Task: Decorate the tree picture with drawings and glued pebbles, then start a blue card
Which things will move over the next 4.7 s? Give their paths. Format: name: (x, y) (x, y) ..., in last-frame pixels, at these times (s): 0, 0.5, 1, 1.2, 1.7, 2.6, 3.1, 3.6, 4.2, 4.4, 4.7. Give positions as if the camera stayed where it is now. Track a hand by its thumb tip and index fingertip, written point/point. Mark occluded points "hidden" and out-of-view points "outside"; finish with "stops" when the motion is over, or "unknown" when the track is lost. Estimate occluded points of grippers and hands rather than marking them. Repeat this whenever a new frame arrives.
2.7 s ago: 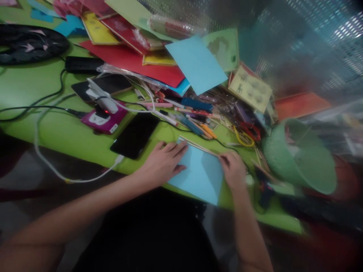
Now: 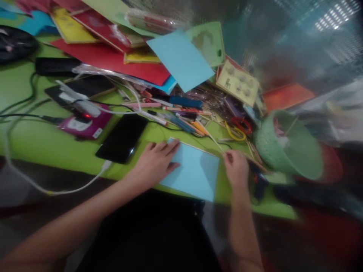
thin wooden stick: (211, 137) (224, 161) (242, 191) (227, 183) (231, 178) (209, 158) stops
left hand: (176, 161)/(179, 146) (175, 161)/(180, 146) (176, 161)/(180, 145) (176, 161)/(180, 146) (185, 174)/(190, 153) (184, 173)/(188, 149) stops

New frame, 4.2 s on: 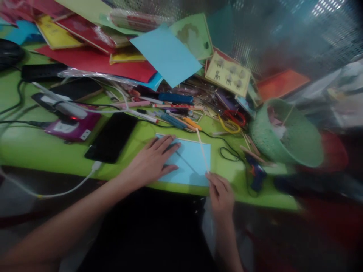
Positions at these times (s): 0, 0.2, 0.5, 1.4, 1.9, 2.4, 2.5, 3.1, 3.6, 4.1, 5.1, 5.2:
thin wooden stick: (202, 152) (204, 152) (204, 152) (216, 154) (211, 170) (209, 170) (208, 170) (207, 170) (206, 174) (205, 179) stops
right hand: (211, 184)/(206, 175) (211, 183)/(206, 176) (211, 183)/(206, 176) (218, 188)/(215, 182) (215, 203)/(210, 196) (212, 202)/(207, 195) (211, 202)/(206, 194) (206, 200)/(202, 193) (211, 201)/(210, 192) (226, 194)/(225, 185) (179, 125)/(179, 123) (178, 125)/(179, 123)

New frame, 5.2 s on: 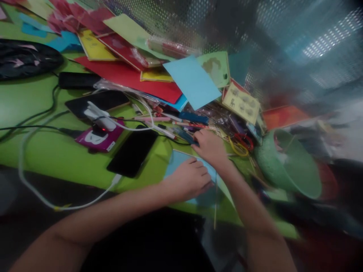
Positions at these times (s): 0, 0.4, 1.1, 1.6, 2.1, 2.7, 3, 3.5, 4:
blue pen: (186, 137) (193, 137) (225, 167) (232, 173) (226, 175) (193, 134) (188, 133) hidden hidden
white marker with red end: (164, 133) (164, 133) (164, 133) (164, 133) (164, 133) (164, 133) (164, 133) (165, 130) (177, 135)
left hand: (213, 182)/(204, 181) (211, 178)/(202, 177) (208, 167)/(206, 163) (217, 178)/(209, 174) (213, 178)/(206, 176) (197, 174)/(198, 172) (198, 176)/(199, 173) (196, 174)/(197, 174) (188, 162)/(191, 154)
right hand: (194, 142)/(195, 140) (199, 142)/(199, 140) (236, 169)/(233, 166) (244, 173)/(232, 174) (239, 177)/(236, 176) (196, 135)/(195, 133) (186, 134)/(184, 132) (174, 132)/(173, 132) (189, 140)/(185, 137)

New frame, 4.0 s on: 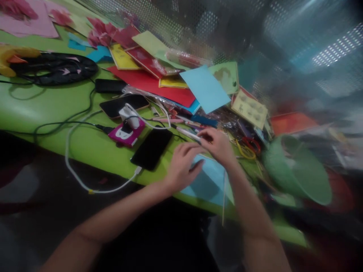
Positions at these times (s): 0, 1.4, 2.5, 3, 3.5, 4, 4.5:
white marker with red end: (190, 135) (247, 172) (245, 172) (244, 171) (244, 172) (244, 172) (245, 176)
left hand: (202, 159)/(205, 152) (223, 181)/(218, 181) (224, 179)/(218, 179) (224, 179)/(219, 180) (223, 179)/(221, 177) stops
right hand: (202, 140)/(198, 137) (248, 169)/(245, 170) (242, 169)/(241, 170) (242, 169)/(240, 171) (241, 170)/(240, 171) (241, 170)/(239, 172) (241, 173)/(241, 176)

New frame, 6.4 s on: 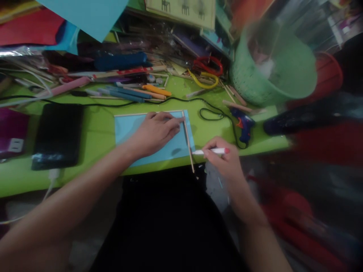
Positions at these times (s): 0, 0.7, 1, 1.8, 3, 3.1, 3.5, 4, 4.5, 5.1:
thin wooden stick: (188, 142) (188, 142) (188, 142) (188, 142) (188, 142) (188, 142) (188, 139) (172, 92) (153, 74) hidden
thin wooden stick: (149, 113) (149, 113) (149, 113) (149, 113) (149, 113) (149, 113) (151, 113) (116, 78) (108, 80) (121, 90)
white marker with red end: (211, 151) (201, 125) (194, 124) (171, 121) (6, 88) (6, 88) (6, 88) (6, 88) hidden hidden
left hand: (179, 127)/(185, 120) (178, 126)/(180, 124) (178, 127)/(179, 126) (174, 126)/(172, 128) (146, 109)/(148, 106) (149, 112)/(150, 113) (144, 109)/(148, 113) (111, 86)/(118, 88) (103, 86)/(112, 86) (130, 98)/(129, 102)
right hand: (205, 151)/(206, 155) (202, 124)/(202, 126) (192, 121)/(194, 124) (187, 115)/(189, 124) (182, 126)/(184, 125) (188, 143)/(192, 143) (201, 161)/(199, 157) (197, 113)/(188, 107) (178, 88)/(166, 79) (192, 78)/(186, 71)

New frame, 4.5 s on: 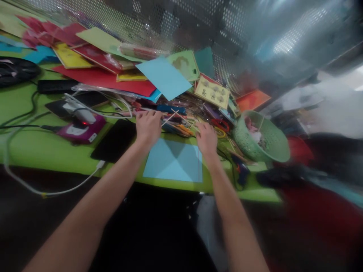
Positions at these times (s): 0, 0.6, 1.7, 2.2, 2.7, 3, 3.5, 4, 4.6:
light blue card sheet: (174, 161) (174, 161) (174, 161) (178, 166) (178, 165) (176, 172) (180, 149) (196, 138) (191, 143)
thin wooden stick: (168, 119) (172, 126) (176, 130) (176, 130) (176, 130) (176, 130) hidden hidden hidden
yellow-handled scissors: (219, 131) hidden (215, 138) (226, 140) (225, 141) (226, 143) (220, 149) (231, 150) (232, 152)
left hand: (159, 120)/(162, 121) (170, 130)/(167, 131) (173, 156)/(172, 145) (175, 162)/(175, 147) (175, 162)/(176, 150) (176, 160)/(181, 147) (180, 138)/(184, 129) (198, 177)/(197, 171) (199, 166)/(194, 165)
right hand: (200, 132)/(194, 125) (209, 129)/(206, 124) (222, 140)/(223, 133) (223, 143)/(227, 138) (220, 144)/(225, 136) (221, 146)/(228, 136) (214, 149)/(219, 138) (224, 147)/(229, 138) (222, 150)/(225, 136)

